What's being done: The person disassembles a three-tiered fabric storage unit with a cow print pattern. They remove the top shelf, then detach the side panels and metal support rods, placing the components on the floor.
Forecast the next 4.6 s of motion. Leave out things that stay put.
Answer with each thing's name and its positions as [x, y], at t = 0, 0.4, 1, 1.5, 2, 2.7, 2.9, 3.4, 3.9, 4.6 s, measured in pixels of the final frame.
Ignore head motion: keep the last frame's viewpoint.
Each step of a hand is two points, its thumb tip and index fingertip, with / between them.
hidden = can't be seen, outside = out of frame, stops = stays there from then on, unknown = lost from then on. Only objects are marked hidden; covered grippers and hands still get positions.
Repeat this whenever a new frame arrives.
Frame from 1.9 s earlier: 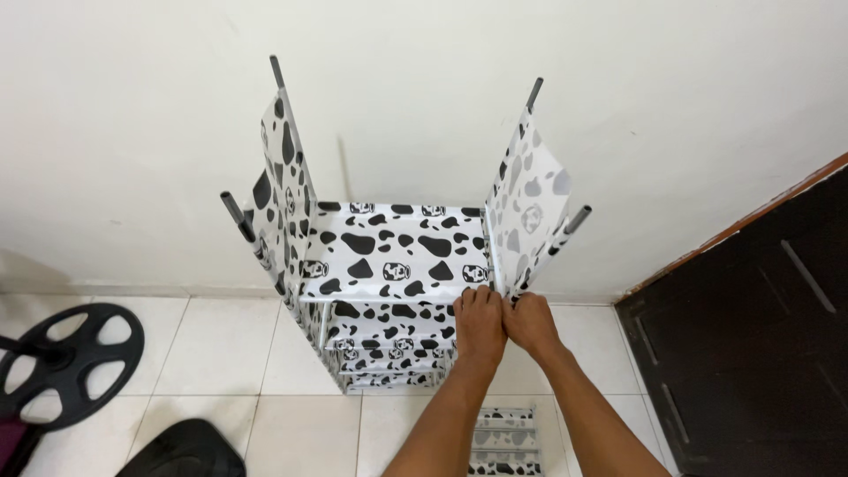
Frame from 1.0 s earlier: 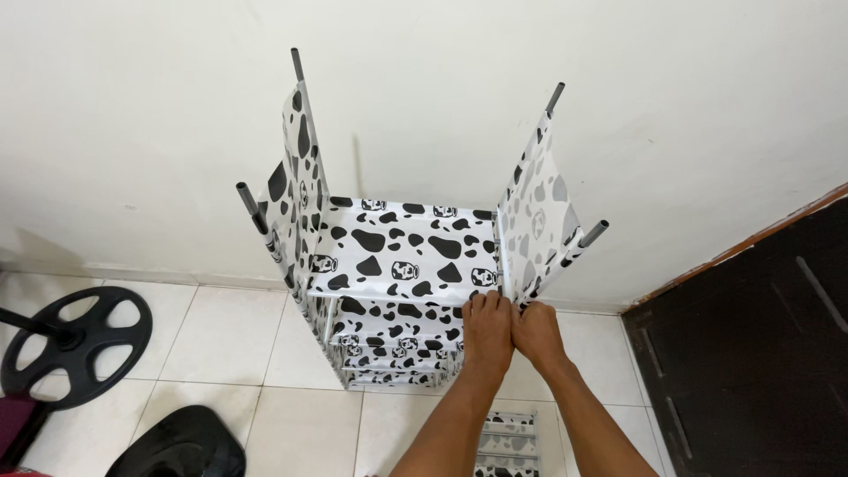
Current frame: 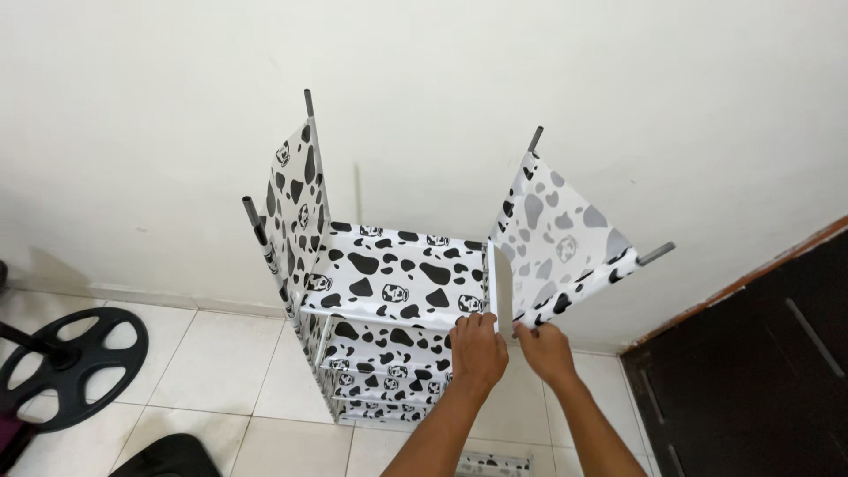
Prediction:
cow print fabric side panel: [554, 245] [526, 217] [510, 223] [516, 231] [531, 236] [545, 208] [553, 171] [582, 131] [587, 91] [403, 277]
gray metal rod: [592, 284] [535, 262] [512, 264] [618, 148] [627, 203] [617, 198] [580, 117] [620, 75] [537, 158] [461, 235]
left hand: [498, 337]/[494, 319] [491, 320]/[494, 301] [499, 313]/[489, 313] [497, 315]/[490, 319] [493, 307]/[494, 297] [517, 253]/[516, 249] [535, 239]/[534, 233] [563, 185]/[561, 179] [520, 202]/[525, 185] [391, 336]/[400, 311]
right hand: [518, 323]/[523, 338] [495, 325]/[505, 325] [524, 237]/[523, 225] [692, 71]/[684, 76] [598, 116]/[595, 125] [546, 182]/[553, 188] [565, 136]/[571, 148] [601, 102]/[613, 117] [628, 13]/[631, 17] [454, 250]/[458, 254]

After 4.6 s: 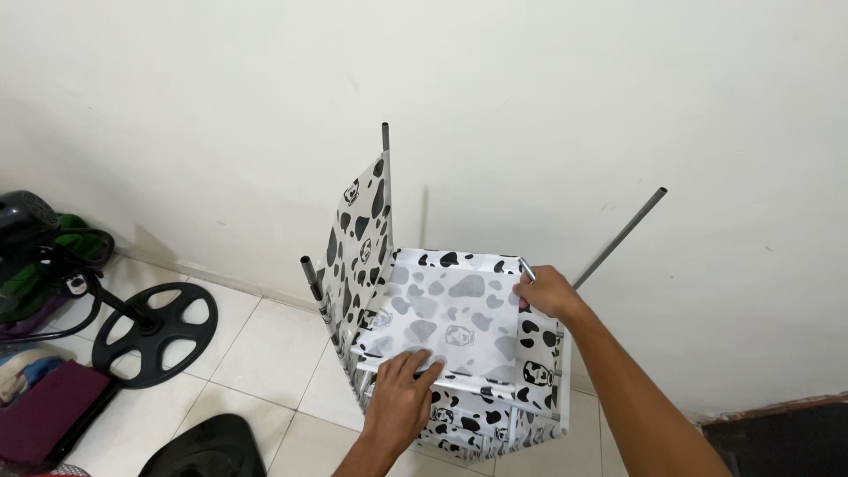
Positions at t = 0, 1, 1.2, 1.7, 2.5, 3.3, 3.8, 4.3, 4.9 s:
cow print fabric side panel: [448, 318] [438, 345] stops
cow print fabric side panel: [355, 252] [355, 252] [355, 252] [355, 252] [355, 252] [355, 252] [349, 288] [370, 288] [473, 77]
gray metal rod: [529, 272] [668, 233] [669, 228] [667, 228] outside [457, 321] [340, 192] [398, 197] [605, 180]
gray metal rod: [616, 241] [634, 249] [636, 246] [630, 246] [782, 172] [468, 373] hidden hidden [600, 202]
left hand: [423, 391]/[437, 363] [578, 305]/[574, 300] [579, 305]/[573, 302] [581, 307]/[573, 304] [581, 312]/[574, 307] [380, 383]/[381, 379] [313, 364]/[307, 350] [347, 362]/[341, 349] [396, 198]/[371, 156]
right hand: [517, 289]/[522, 295] [646, 225]/[652, 239] [650, 216]/[652, 233] [647, 215]/[646, 234] [823, 127]/[816, 163] [394, 249]/[411, 283] [332, 227]/[353, 241] [393, 233]/[409, 245] outside

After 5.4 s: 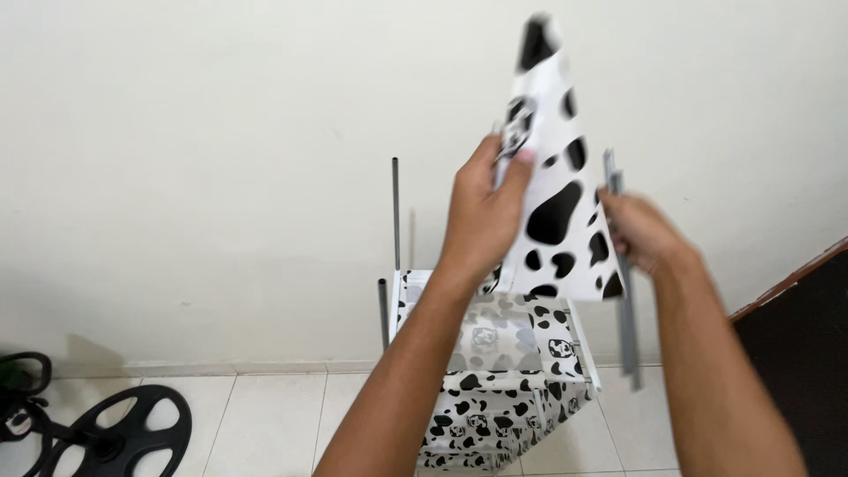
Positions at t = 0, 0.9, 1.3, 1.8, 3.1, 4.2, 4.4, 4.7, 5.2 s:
cow print fabric side panel: [556, 192] [479, 270] [468, 307] [475, 309] [444, 322] stops
gray metal rod: [623, 265] [580, 319] [545, 287] [543, 286] [414, 295] [419, 296] [460, 337] [457, 325] [436, 160]
gray metal rod: [629, 285] [590, 336] hidden hidden hidden hidden hidden hidden hidden
gray metal rod: [384, 315] [384, 315] [384, 315] [384, 315] [400, 317] [408, 314] [398, 332] [395, 318] [432, 195]
left hand: [530, 148]/[538, 147] [491, 341]/[518, 309] [480, 374]/[494, 348] [472, 393]/[489, 357] [412, 363]/[405, 354] [416, 369]/[409, 368] [415, 367]/[409, 369] [418, 370]/[413, 374] [411, 367]/[404, 366]
right hand: [598, 188]/[581, 210] [552, 243]/[541, 271] [533, 304]/[540, 310] [544, 308]/[549, 313] [402, 310]/[415, 321] [411, 309]/[427, 317] [401, 328]/[424, 338] [398, 318]/[418, 329] [441, 179]/[460, 199]

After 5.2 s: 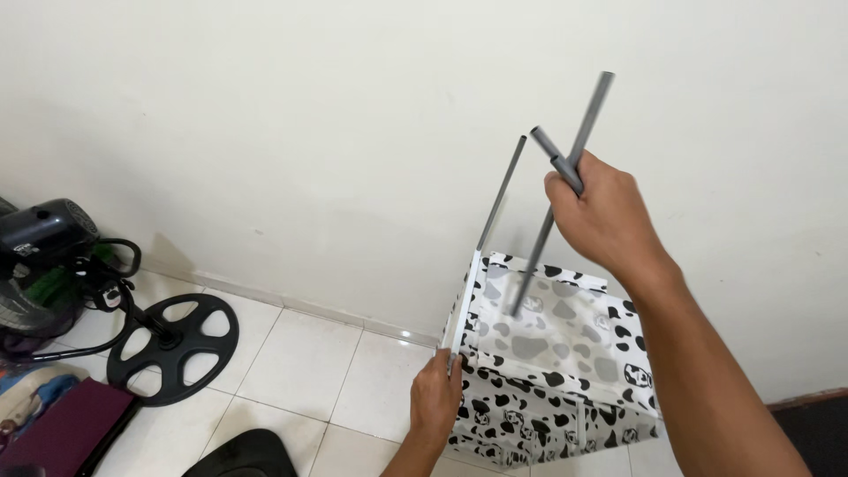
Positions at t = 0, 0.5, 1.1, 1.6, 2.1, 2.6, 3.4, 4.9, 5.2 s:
cow print fabric side panel: [543, 322] [543, 322] [543, 322] [543, 322] [543, 322] [543, 322] [604, 291] outside outside
gray metal rod: [559, 162] [568, 217] [535, 203] [532, 204] [559, 198] [629, 209] [630, 376] outside outside
gray metal rod: [562, 193] [578, 252] hidden hidden hidden hidden hidden hidden hidden
gray metal rod: [501, 193] [501, 193] [513, 172] [516, 174] [541, 166] [631, 203] hidden hidden hidden
left hand: [459, 358]/[450, 354] [476, 284]/[463, 279] [487, 253]/[486, 250] [490, 253]/[487, 249] [492, 262]/[491, 258] [493, 276]/[479, 265] [497, 294]/[475, 288] outside outside
right hand: [560, 181]/[572, 205] [539, 173]/[549, 187] [510, 174]/[515, 190] [510, 176]/[515, 191] [545, 158]/[546, 168] [602, 172]/[613, 197] [605, 326]/[612, 336] outside outside

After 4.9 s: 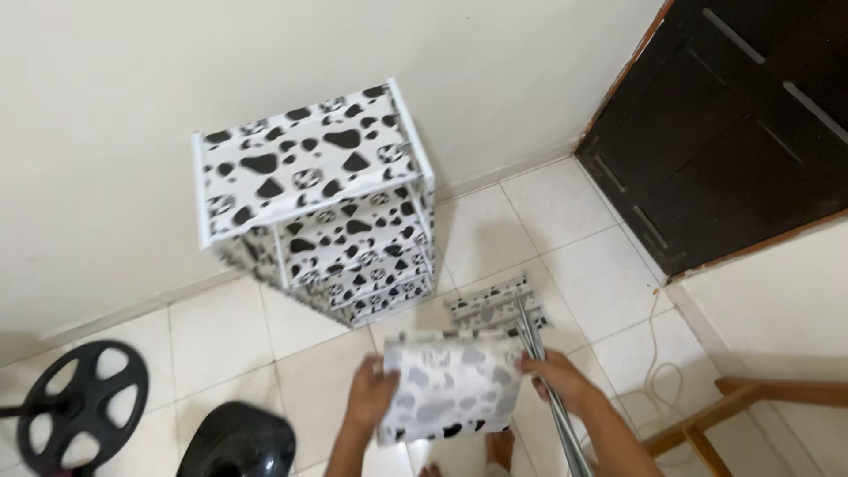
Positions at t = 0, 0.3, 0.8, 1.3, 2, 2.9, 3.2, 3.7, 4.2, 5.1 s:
cow print fabric side panel: [450, 387] [478, 394] [501, 332] [505, 328] [485, 315] [486, 324] [491, 316] [480, 320] [484, 318] [476, 310]
gray metal rod: [550, 391] [545, 369] [553, 332] [558, 321] [536, 299] [557, 289] [553, 290] [517, 313] [520, 321] [476, 311]
cow print shelf with metal frame: [494, 311] [494, 311] [494, 311] [494, 311] [510, 296] [508, 276] [500, 256] stops
left hand: [397, 372]/[391, 362] [433, 404]/[430, 391] [470, 350]/[465, 342] [476, 328]/[473, 318] [464, 303]/[459, 291] [459, 325]/[452, 316] [466, 318]/[459, 307] [457, 325]/[446, 314] [454, 329]/[453, 319] [484, 322]/[485, 324]
right hand: [519, 363]/[522, 363] [530, 373]/[532, 368] [535, 318]/[537, 316] [542, 312]/[543, 313] [534, 306]/[537, 301] [551, 297]/[560, 300] [545, 277]/[553, 281] [509, 316]/[511, 320] [511, 318]/[514, 322] [465, 291]/[466, 295]

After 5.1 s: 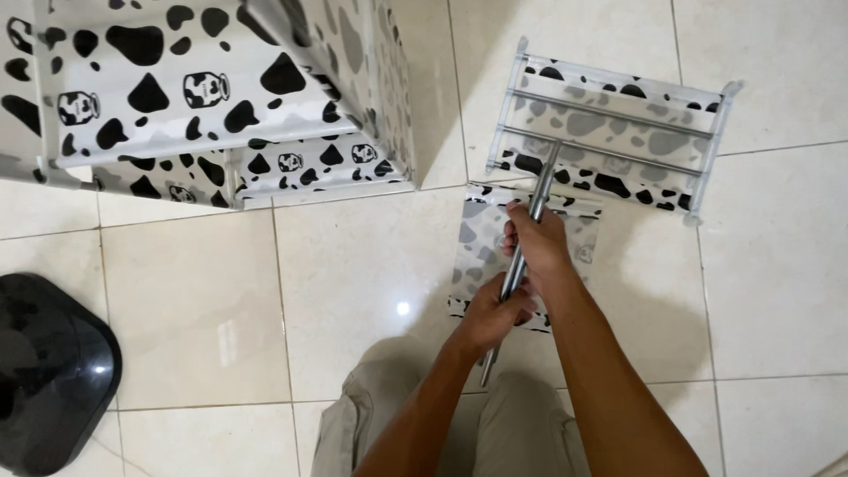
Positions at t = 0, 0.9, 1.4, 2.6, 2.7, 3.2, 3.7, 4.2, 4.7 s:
gray metal rod: [521, 258] [443, 253] [435, 279] [553, 223] [559, 218] [545, 278] [605, 298] [627, 285] [624, 281]
left hand: [529, 289]/[532, 289] [452, 267]/[447, 256] [444, 274]/[445, 270] [544, 257]/[548, 254] [550, 249]/[554, 248] [554, 287]/[548, 270] [555, 318]/[546, 301] [500, 308]/[496, 273] [499, 308]/[495, 273]
right hand: [510, 206]/[508, 215] [399, 261]/[421, 281] [399, 271]/[414, 288] [532, 235]/[524, 234] [539, 226]/[530, 227] [535, 271]/[534, 280] [595, 291]/[586, 291] [615, 307]/[635, 306] [603, 302]/[635, 304]

